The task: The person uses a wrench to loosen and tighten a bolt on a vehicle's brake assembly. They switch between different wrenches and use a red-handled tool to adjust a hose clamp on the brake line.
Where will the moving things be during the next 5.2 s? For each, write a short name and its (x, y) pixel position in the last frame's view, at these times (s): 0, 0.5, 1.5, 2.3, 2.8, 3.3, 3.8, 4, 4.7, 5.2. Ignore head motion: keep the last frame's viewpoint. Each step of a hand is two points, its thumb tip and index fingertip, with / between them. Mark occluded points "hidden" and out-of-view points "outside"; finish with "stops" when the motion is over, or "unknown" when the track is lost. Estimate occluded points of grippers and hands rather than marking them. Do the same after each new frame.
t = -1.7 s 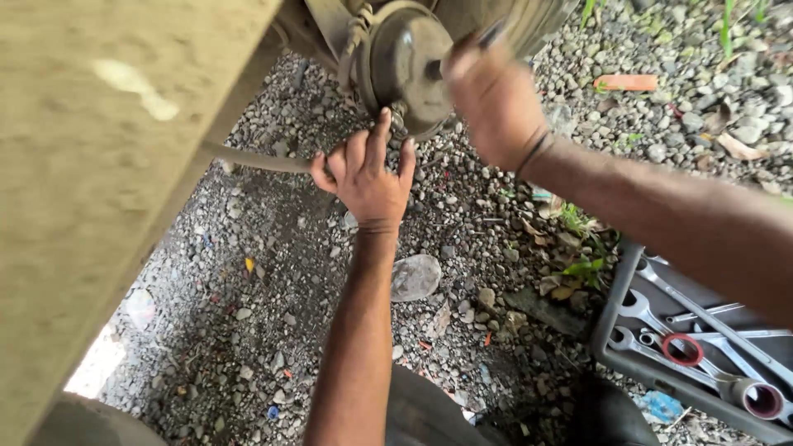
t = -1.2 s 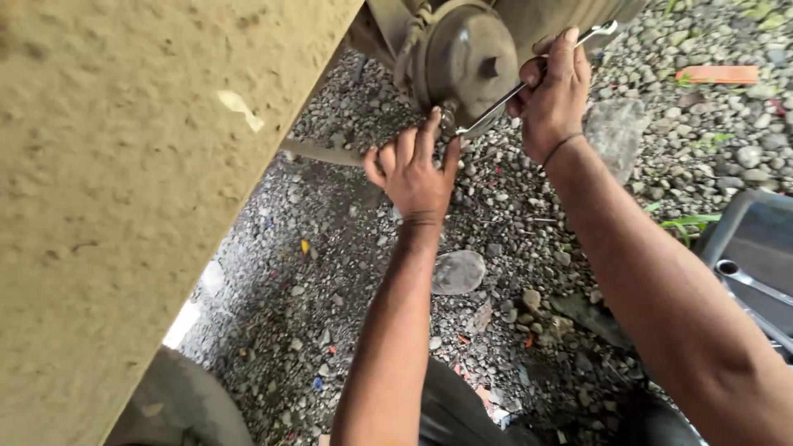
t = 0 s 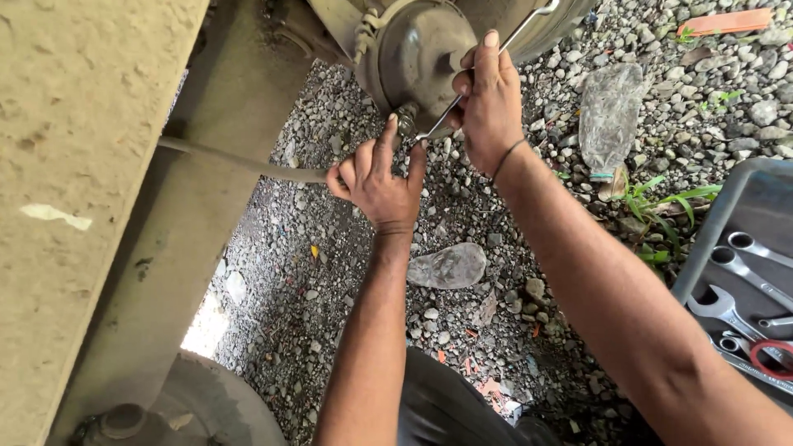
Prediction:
silver offset ring wrench: (483, 71) (496, 84) (425, 200) (497, 89) (500, 87) (481, 98) (507, 105) (502, 80) (407, 199) (539, 84)
left hand: (420, 139)/(393, 119) (417, 137)/(394, 120) (419, 137)/(396, 119) (423, 137)/(398, 117) (430, 137)/(402, 114) (424, 133)/(405, 112) (434, 132)/(404, 107) (432, 128)/(406, 106) (423, 131)/(403, 107) (418, 124)/(397, 129)
right hand: (496, 40)/(469, 68) (484, 80)/(455, 94) (410, 170)/(412, 158) (503, 76)/(473, 76) (521, 62)/(493, 82) (506, 53)/(481, 76) (520, 87)/(494, 107) (528, 36)/(502, 51) (400, 214)/(394, 205) (533, 70)/(511, 81)

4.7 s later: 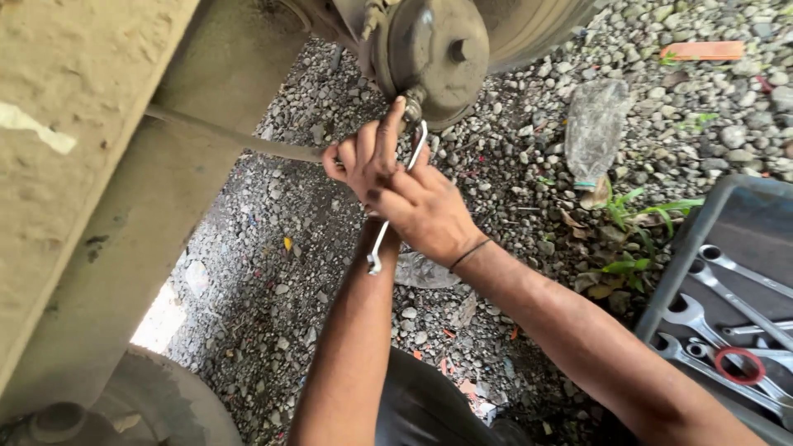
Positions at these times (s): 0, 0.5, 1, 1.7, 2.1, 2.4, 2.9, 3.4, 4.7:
silver offset ring wrench: (398, 196) (542, 87) (460, 126) (410, 171) (406, 163) (426, 165) (474, 116) (434, 166) (484, 100)
left hand: (417, 127)/(397, 101) (411, 121)/(388, 124) (385, 84)/(384, 109) (406, 81)/(394, 116) (403, 83)/(392, 114) (404, 75)/(395, 111) (406, 81)/(396, 119) (406, 80)/(396, 126) (386, 90)/(392, 117)
right hand: (389, 212)/(384, 201) (538, 72)/(514, 82) (439, 115)/(428, 100) (391, 186)/(390, 179) (411, 195)/(385, 153) (427, 147)/(413, 137) (457, 115)/(460, 125) (439, 139)/(425, 160) (435, 102)/(441, 105)

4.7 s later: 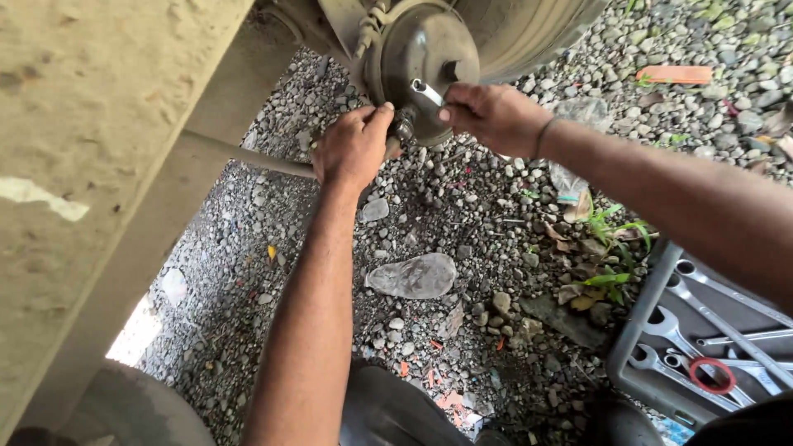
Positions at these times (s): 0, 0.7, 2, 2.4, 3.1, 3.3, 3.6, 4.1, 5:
silver offset ring wrench: (483, 120) (410, 183) (433, 178) (419, 186) (448, 174) (436, 184) (416, 184) (459, 141) (467, 143)
right hand: (436, 120)/(440, 122) (414, 134)/(407, 151) (420, 144)/(423, 179) (416, 143)/(405, 167) (440, 145)/(447, 183) (428, 141)/(422, 171) (421, 143)/(410, 161) (441, 131)/(444, 155) (449, 130)/(448, 150)

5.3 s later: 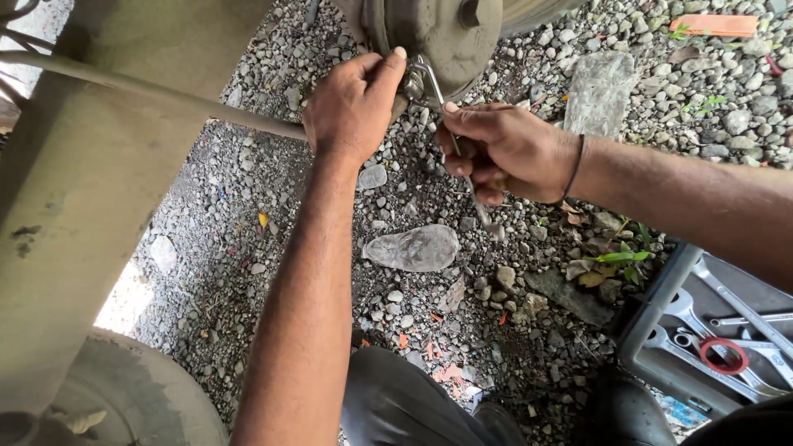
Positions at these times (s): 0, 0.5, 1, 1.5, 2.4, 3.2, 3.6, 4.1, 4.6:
silver offset ring wrench: (456, 145) (489, 99) (450, 152) (487, 97) (468, 108) (440, 152) (471, 131) (415, 154) (482, 106)
left hand: (399, 55)/(394, 74) (400, 56)/(397, 79) (401, 54)/(400, 86) (395, 55)/(397, 83) (390, 53)/(396, 77) (397, 55)/(394, 85) (396, 55)/(397, 85) (391, 56)/(387, 93) (394, 56)/(395, 88)
right hand: (455, 110)/(456, 152) (451, 102)/(455, 124) (446, 110)/(442, 148) (446, 86)/(453, 112) (436, 89)/(455, 132) (428, 106)/(430, 146) (460, 108)/(471, 152) (417, 90)/(406, 129) (451, 94)/(469, 116)

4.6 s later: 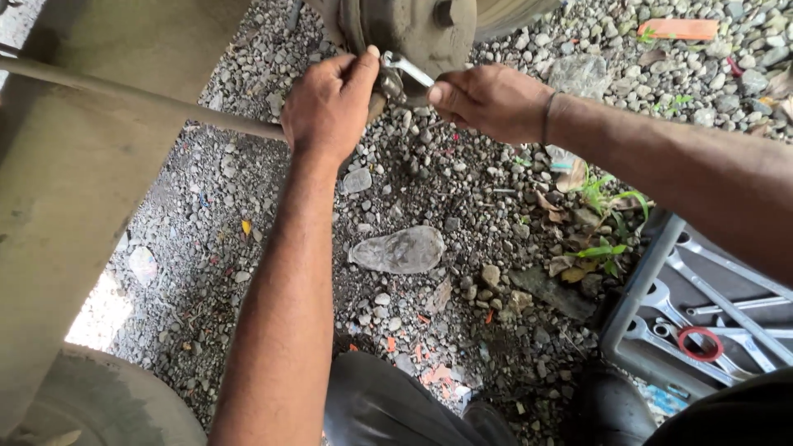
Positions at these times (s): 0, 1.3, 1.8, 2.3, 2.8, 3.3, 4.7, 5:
silver offset ring wrench: (461, 104) (362, 137) (460, 99) (429, 139) (409, 153) (369, 125) (404, 146) (473, 66)
right hand: (431, 92)/(450, 115) (387, 71)/(358, 104) (419, 93)/(440, 110) (405, 80)/(419, 133) (405, 80)/(401, 131) (379, 56)/(357, 98) (396, 81)/(399, 125) (422, 86)/(435, 97)

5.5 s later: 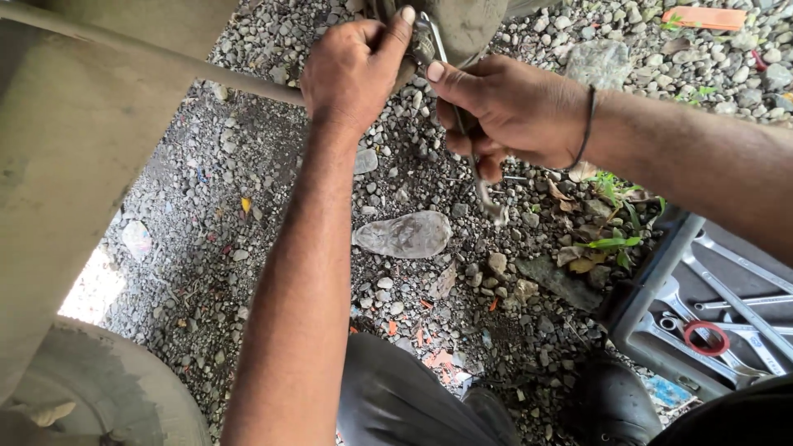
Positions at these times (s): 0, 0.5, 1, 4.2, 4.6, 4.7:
silver offset ring wrench: (460, 119) (396, 101) (492, 35) outside hidden hidden
left hand: (407, 20)/(398, 59) (394, 40)/(389, 63) (396, 23)/(391, 62) unknown
right hand: (439, 70)/(457, 129) (410, 34)/(395, 71) (448, 50)/(470, 47) outside outside/(781, 335) outside/(781, 337)

